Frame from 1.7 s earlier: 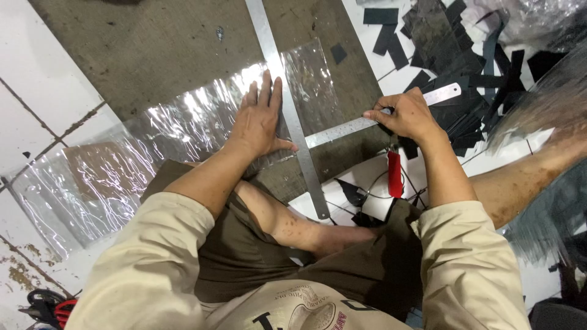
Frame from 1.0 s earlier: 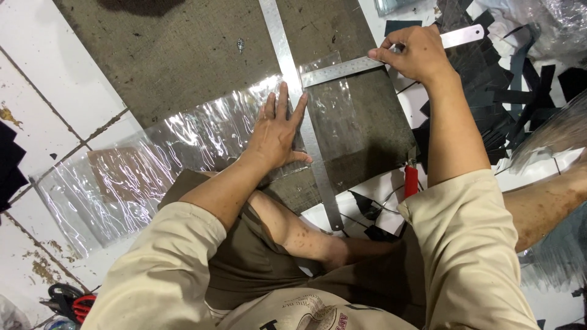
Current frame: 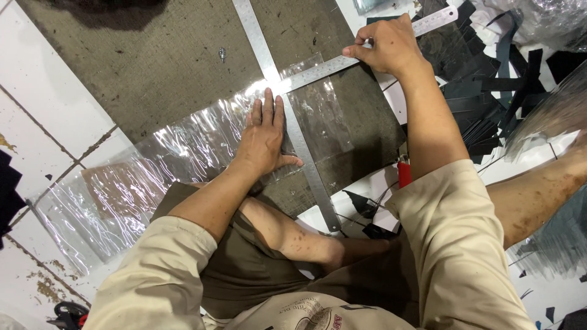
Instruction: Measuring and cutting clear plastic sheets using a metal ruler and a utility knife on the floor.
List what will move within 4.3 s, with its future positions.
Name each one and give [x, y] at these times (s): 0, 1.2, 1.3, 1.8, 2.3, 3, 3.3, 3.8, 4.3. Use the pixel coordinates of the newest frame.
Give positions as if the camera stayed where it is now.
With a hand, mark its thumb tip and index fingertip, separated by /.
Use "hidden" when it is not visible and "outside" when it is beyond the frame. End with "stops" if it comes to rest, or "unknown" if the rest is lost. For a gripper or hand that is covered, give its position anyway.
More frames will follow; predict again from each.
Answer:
short steel ruler: [371, 50] [371, 41] [371, 41] [373, 41] [373, 41] [387, 82] [396, 140] [396, 138] [396, 135]
right hand: [344, 53]/[362, 52] [347, 45]/[362, 42] [345, 44]/[363, 41] [345, 46]/[362, 42] [345, 46]/[362, 43] [370, 80]/[384, 80] [379, 141]/[390, 138] [375, 139]/[389, 136] [374, 136]/[389, 135]

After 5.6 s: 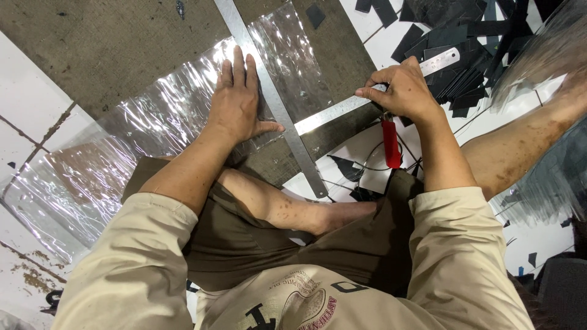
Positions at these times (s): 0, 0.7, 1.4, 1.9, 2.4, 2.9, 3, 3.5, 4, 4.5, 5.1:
short steel ruler: [378, 92] [378, 91] [357, 62] [330, 73] stops
red utility knife: [391, 142] [391, 142] [391, 142] [384, 132] [396, 131] [288, 80] [278, 70] [268, 66] [277, 92] [310, 150] [284, 75]
left hand: [281, 131]/[249, 55] [283, 131]/[249, 55] [283, 130]/[251, 56] [284, 132]/[252, 64] [283, 129]/[253, 61] [283, 131]/[254, 63] [284, 132]/[254, 62] [270, 114]/[254, 62] [284, 123]/[257, 61] stops
right hand: [356, 94]/[369, 92] [356, 93]/[370, 91] [364, 78]/[360, 59] [375, 133]/[392, 122] [395, 135]/[402, 126] [287, 97]/[281, 60] [281, 85]/[273, 56] [276, 79]/[265, 53] [286, 104]/[280, 80] [320, 170]/[311, 140] [290, 90]/[280, 60]

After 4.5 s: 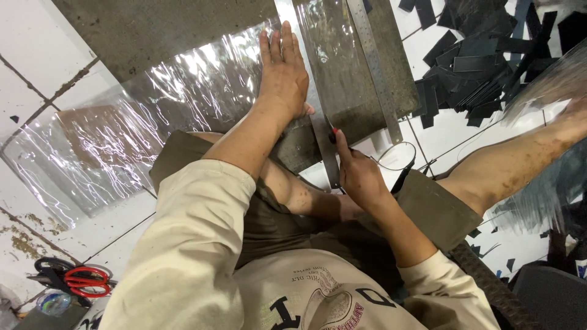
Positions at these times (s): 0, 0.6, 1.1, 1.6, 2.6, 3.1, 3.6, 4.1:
red utility knife: [337, 141] [330, 59] [304, 33] [330, 123] [303, 31] [333, 133] [331, 60] [306, 43]
right hand: [344, 162]/[341, 131] [335, 77]/[328, 44] [322, 48]/[310, 27] [336, 144]/[334, 108] [317, 50]/[306, 24] [342, 158]/[337, 124] [333, 78]/[326, 42] [317, 67]/[309, 39]

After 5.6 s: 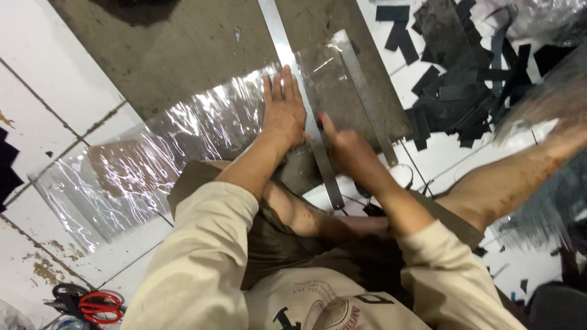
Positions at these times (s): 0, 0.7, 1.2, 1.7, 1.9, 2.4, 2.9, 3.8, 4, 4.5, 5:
red utility knife: [322, 125] [311, 76] [312, 106] [368, 148] [379, 104] [382, 66] [351, 60] [301, 69] [302, 75] [367, 94] [353, 71]
right hand: [336, 144]/[323, 112] [317, 91]/[309, 63] [325, 131]/[315, 105] [355, 155]/[359, 134] [366, 118]/[377, 114] [375, 83]/[380, 76] [345, 79]/[353, 70] [311, 90]/[304, 61] [312, 96]/[302, 68] [357, 109]/[366, 103] [350, 87]/[352, 76]

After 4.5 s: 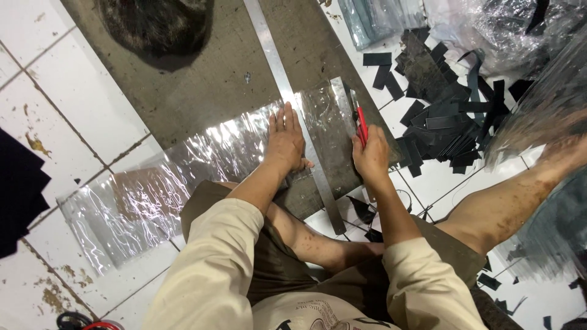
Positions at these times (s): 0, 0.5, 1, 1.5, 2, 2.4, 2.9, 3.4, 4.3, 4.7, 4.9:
long steel ruler: [292, 110] [293, 110] [293, 110] [297, 109] [297, 112] [294, 108] [290, 109] [299, 111] [270, 114] [299, 112] [312, 112]
red utility knife: [361, 126] [348, 106] [340, 100] [362, 102] outside outside [401, 178] [408, 186] stops
long clear plastic sheet: [188, 179] [188, 179] [188, 179] [188, 179] [188, 179] [188, 179] [175, 184] [185, 181] [193, 179] [222, 169] [228, 162]
small clear plastic piece: [330, 123] [327, 124] [323, 122] [334, 119] outside outside [374, 22] stops
left hand: [312, 167]/[293, 111] [312, 165]/[294, 111] [312, 167]/[294, 110] [315, 164]/[297, 110] [315, 165]/[297, 109] [315, 163]/[295, 106] [309, 165]/[290, 111] [281, 154]/[266, 105] [280, 155]/[260, 105] [305, 147]/[289, 99] [304, 148]/[293, 107]
right hand: [354, 139]/[361, 134] [347, 120]/[348, 111] [337, 116]/[342, 108] [345, 118]/[354, 108] outside outside [392, 180]/[406, 173] [328, 205]/[345, 182] [309, 144]/[315, 141] [339, 134]/[342, 138] [347, 128]/[351, 131]

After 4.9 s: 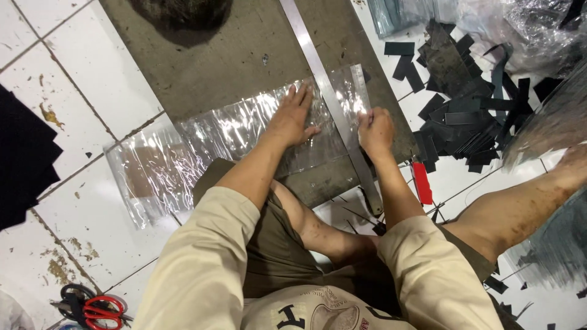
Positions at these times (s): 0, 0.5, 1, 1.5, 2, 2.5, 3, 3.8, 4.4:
long steel ruler: [330, 98] [330, 98] [324, 93] [312, 98] [313, 100] [312, 99] [311, 99] [308, 101] [307, 94]
short steel ruler: [371, 126] [371, 126] [371, 126] [371, 126] [371, 126] [371, 126] [377, 122] [407, 141] [406, 136]
left hand: [317, 133]/[310, 90] [317, 140]/[311, 96] [311, 135]/[308, 97] [310, 134]/[301, 94] [310, 134]/[299, 93] [319, 139]/[307, 90] [319, 150]/[308, 87] [315, 154]/[316, 89] [315, 154]/[315, 91]
right hand: [363, 116]/[367, 120] [326, 125]/[329, 107] [334, 162]/[344, 138] [329, 186]/[339, 166] [319, 175]/[330, 153] [320, 169]/[330, 152] [368, 140]/[383, 130] [388, 140]/[404, 146] [383, 137]/[397, 138]

